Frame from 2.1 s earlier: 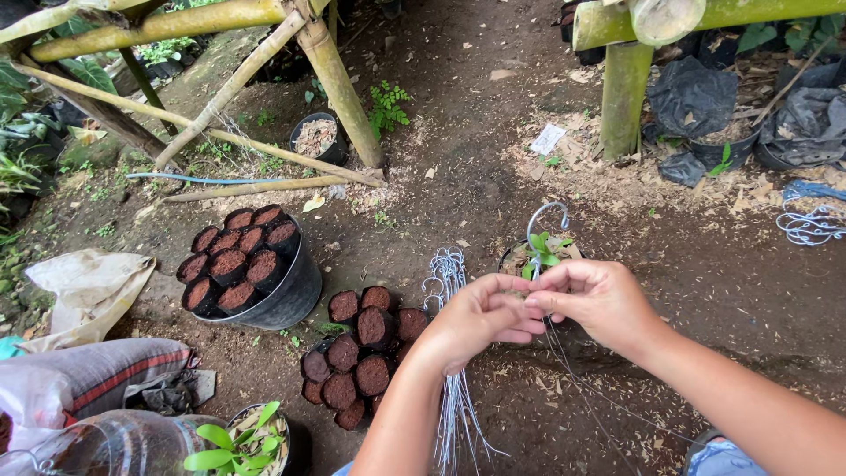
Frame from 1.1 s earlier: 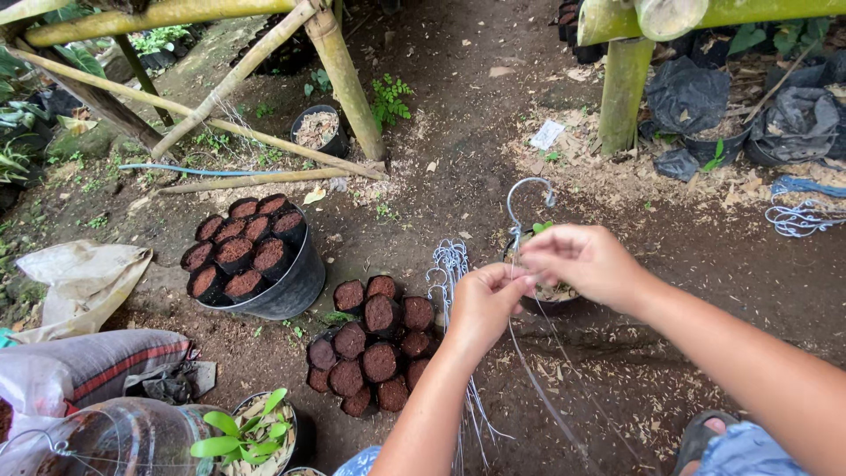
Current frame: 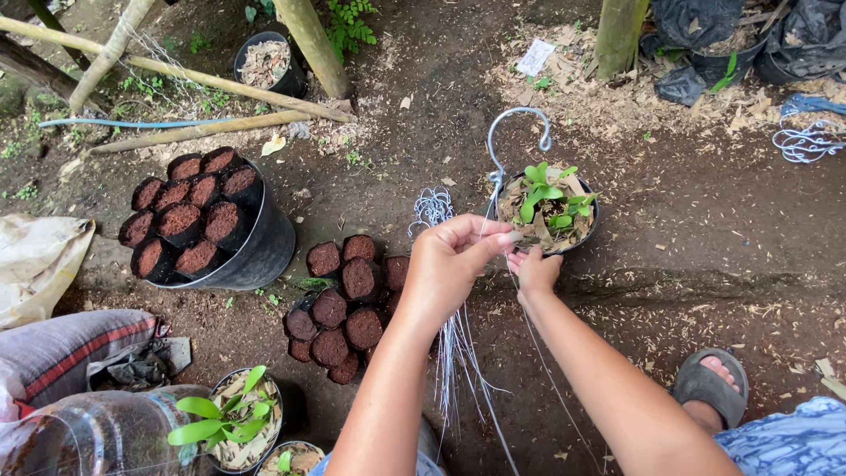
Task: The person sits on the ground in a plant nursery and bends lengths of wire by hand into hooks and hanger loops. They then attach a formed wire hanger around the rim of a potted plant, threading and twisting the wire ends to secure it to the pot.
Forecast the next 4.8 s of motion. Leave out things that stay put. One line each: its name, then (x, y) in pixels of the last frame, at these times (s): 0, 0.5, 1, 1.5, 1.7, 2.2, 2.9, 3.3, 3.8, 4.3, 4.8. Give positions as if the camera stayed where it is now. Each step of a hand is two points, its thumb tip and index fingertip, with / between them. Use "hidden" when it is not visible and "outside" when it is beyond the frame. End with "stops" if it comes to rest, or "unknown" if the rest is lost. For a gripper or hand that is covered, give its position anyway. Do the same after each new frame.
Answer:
wire pot hanger with hook: (492, 235) (520, 231) (508, 230) (510, 226) (506, 227) (505, 229) (510, 231) (521, 239) (509, 241) (496, 241) (494, 238)
left hand: (504, 241)/(508, 233) (538, 231)/(541, 226) (526, 231)/(527, 224) (528, 228)/(529, 221) (523, 229)/(524, 223) (521, 227)/(522, 223) (523, 228)/(528, 223) (533, 241)/(534, 227) (528, 241)/(527, 222) (514, 216)/(511, 193) (510, 229)/(508, 210)
right hand: (537, 239)/(543, 242) (570, 259)/(594, 236) (565, 257)/(567, 243) (566, 255)/(568, 245) (568, 254)/(568, 245) (567, 265)/(575, 250) (533, 234)/(528, 239) (583, 227)/(575, 235) (590, 231)/(596, 223) (595, 398)/(616, 377) (649, 298)/(649, 301)

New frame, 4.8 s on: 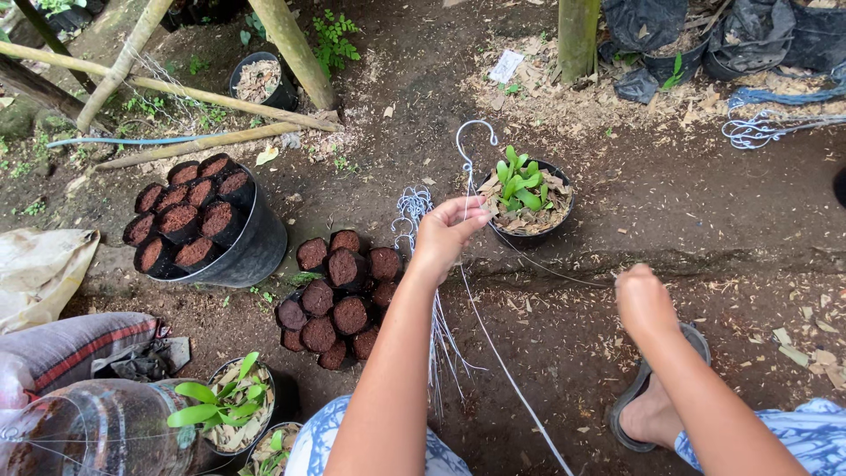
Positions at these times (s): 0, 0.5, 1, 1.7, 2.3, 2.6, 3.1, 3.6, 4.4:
wire pot hanger with hook: (473, 231) (468, 232) (534, 212) (735, 147) (758, 168) (746, 163) (750, 167) (749, 163) (747, 219)
left hand: (484, 219)/(482, 202) (463, 201)/(465, 187) (521, 269)/(515, 235) (529, 263)/(539, 257) (528, 264)/(532, 261) (530, 263)/(533, 259) (529, 264)/(532, 259) (530, 264)/(532, 258) (540, 265)/(537, 255)
right hand: (624, 285)/(625, 287) (588, 287)/(588, 287) (553, 276)/(553, 274) (558, 280)/(558, 275) (545, 278)/(546, 274) (546, 276)/(546, 272) (546, 275)/(547, 271) (546, 272)/(547, 269) (550, 264)/(555, 262)

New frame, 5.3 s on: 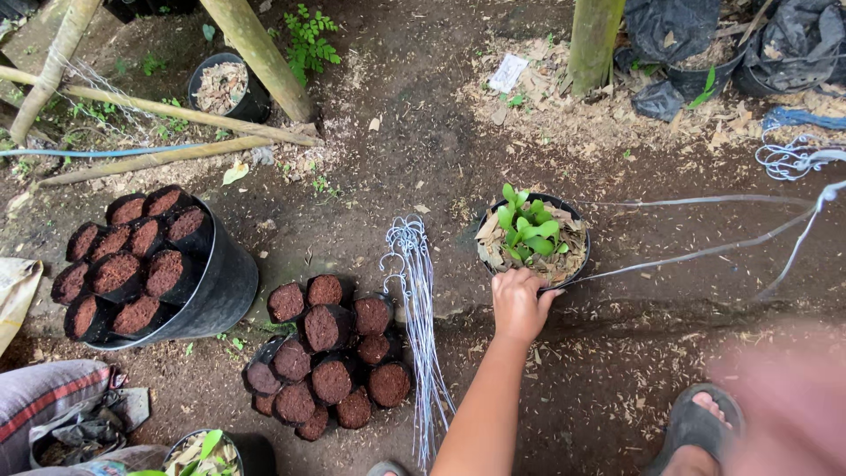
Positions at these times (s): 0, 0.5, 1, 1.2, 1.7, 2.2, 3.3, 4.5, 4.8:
wire pot hanger with hook: (760, 238) (671, 279) (697, 281) (684, 287) (711, 184) (429, 237) (429, 226) (433, 226) (431, 236)
left hand: (559, 294)/(545, 287) (557, 291)/(544, 286) (553, 291)/(541, 286) (552, 294)/(539, 289) (545, 296)/(536, 287) (544, 296)/(534, 289) stops
right hand: (645, 322)/(648, 271) (765, 220)/(830, 154) unknown

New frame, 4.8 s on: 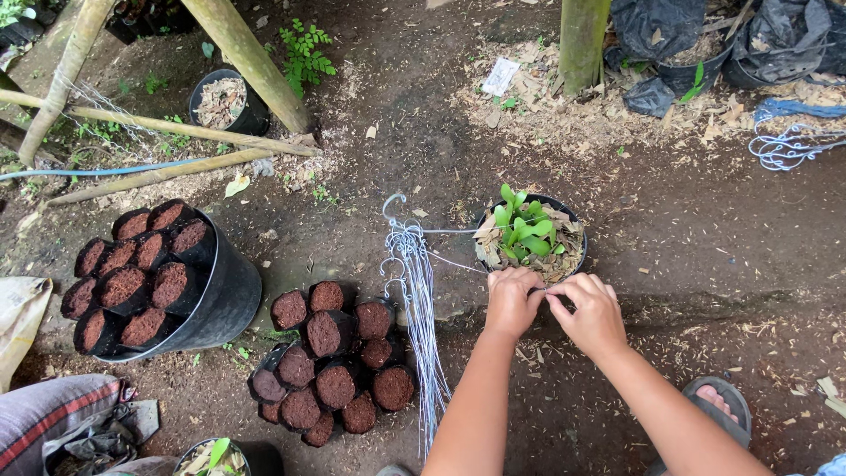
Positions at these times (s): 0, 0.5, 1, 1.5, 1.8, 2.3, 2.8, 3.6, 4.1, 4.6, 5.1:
wire pot hanger with hook: (434, 238) (433, 244) (432, 242) (434, 231) (436, 230) (464, 224) (485, 223) (512, 189) (480, 200) (487, 195) (530, 198)
black pot with green seedling: (531, 241) (530, 240) (529, 240) (528, 240) (528, 240) (528, 240) (528, 240) (528, 240) (530, 235) (525, 240) (501, 244)
left hand: (543, 292)/(539, 288) (542, 293)/(538, 289) (527, 292)/(530, 269) (444, 239)/(425, 217) (436, 212)/(427, 186) (472, 218)/(463, 181) (491, 239)/(495, 209) (486, 247)/(498, 226) (487, 261)/(490, 265) (487, 268)/(484, 266) (535, 271)/(528, 274)
right hand: (550, 299)/(554, 291) (546, 295)/(549, 285) (547, 293)/(548, 288) (547, 291)/(549, 285) (575, 256)/(566, 243) (535, 347)/(530, 340) (528, 344)/(522, 341) (525, 336)/(529, 337) (525, 318)/(534, 318) (543, 307)/(552, 309) (566, 300)/(574, 300)

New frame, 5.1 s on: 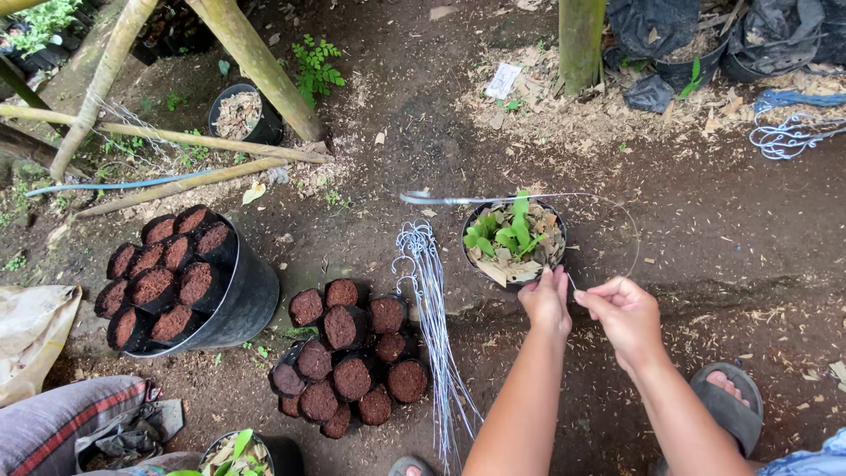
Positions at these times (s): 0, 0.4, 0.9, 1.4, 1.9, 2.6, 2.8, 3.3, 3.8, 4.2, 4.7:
wire pot hanger with hook: (542, 196) (573, 150) (560, 188) (590, 146) (630, 136) (634, 136) (614, 137) (625, 149) (619, 143) (612, 138) (624, 138)
black pot with green seedling: (514, 242) (516, 242) (516, 242) (527, 236) (536, 229) (532, 228) stops
left hand: (549, 270)/(541, 273) (504, 320)/(501, 313) (490, 313)/(485, 301) (498, 273)/(497, 274) (538, 266)/(534, 272) (526, 292)/(523, 280) (523, 284)/(535, 265) (550, 287)/(551, 269) (534, 289)/(545, 262) (513, 281)/(521, 267) (516, 272)/(521, 271)
right hand: (582, 295)/(589, 295) (584, 291)/(595, 289) (591, 291)/(602, 290) (589, 297)/(598, 296) (587, 301)/(594, 297) (594, 296)/(600, 290) (577, 303)/(582, 298) (572, 310)/(576, 305) stops

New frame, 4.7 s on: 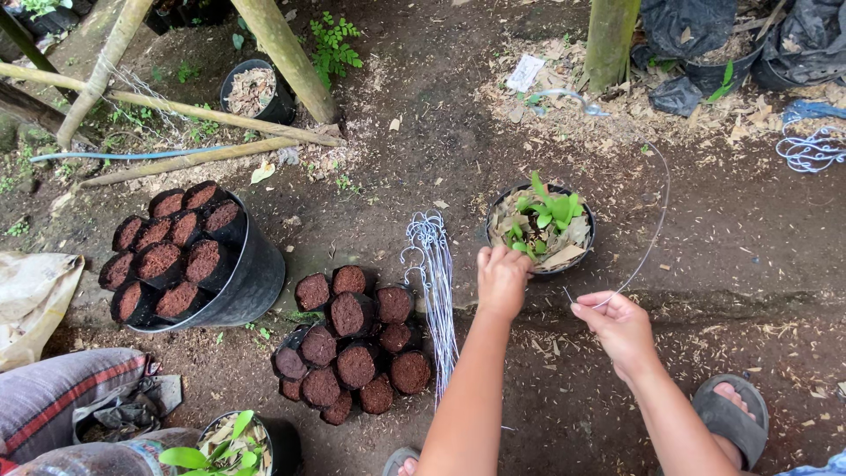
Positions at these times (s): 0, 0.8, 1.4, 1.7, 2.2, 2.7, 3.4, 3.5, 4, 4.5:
wire pot hanger with hook: (644, 139) (652, 163) (647, 176) (647, 172) (650, 169) (653, 167) (656, 171) (659, 173) (650, 122) (639, 111)
left hand: (522, 268)/(527, 268) (536, 282)/(548, 277) (540, 288)/(544, 282) (541, 287)/(543, 281) (541, 290)/(542, 281) (542, 291)/(544, 282) (543, 290)/(544, 281) (543, 289)/(544, 281) (539, 262)/(539, 253) (542, 259)/(540, 250)
right hand: (575, 309)/(578, 302) (568, 310)/(568, 303) (561, 305)/(560, 300) (560, 304)/(559, 298) (558, 304)/(559, 298) (560, 304)/(560, 299) (562, 306)/(562, 300) (563, 305)/(563, 299) (566, 278)/(565, 272) (561, 270)/(560, 264)

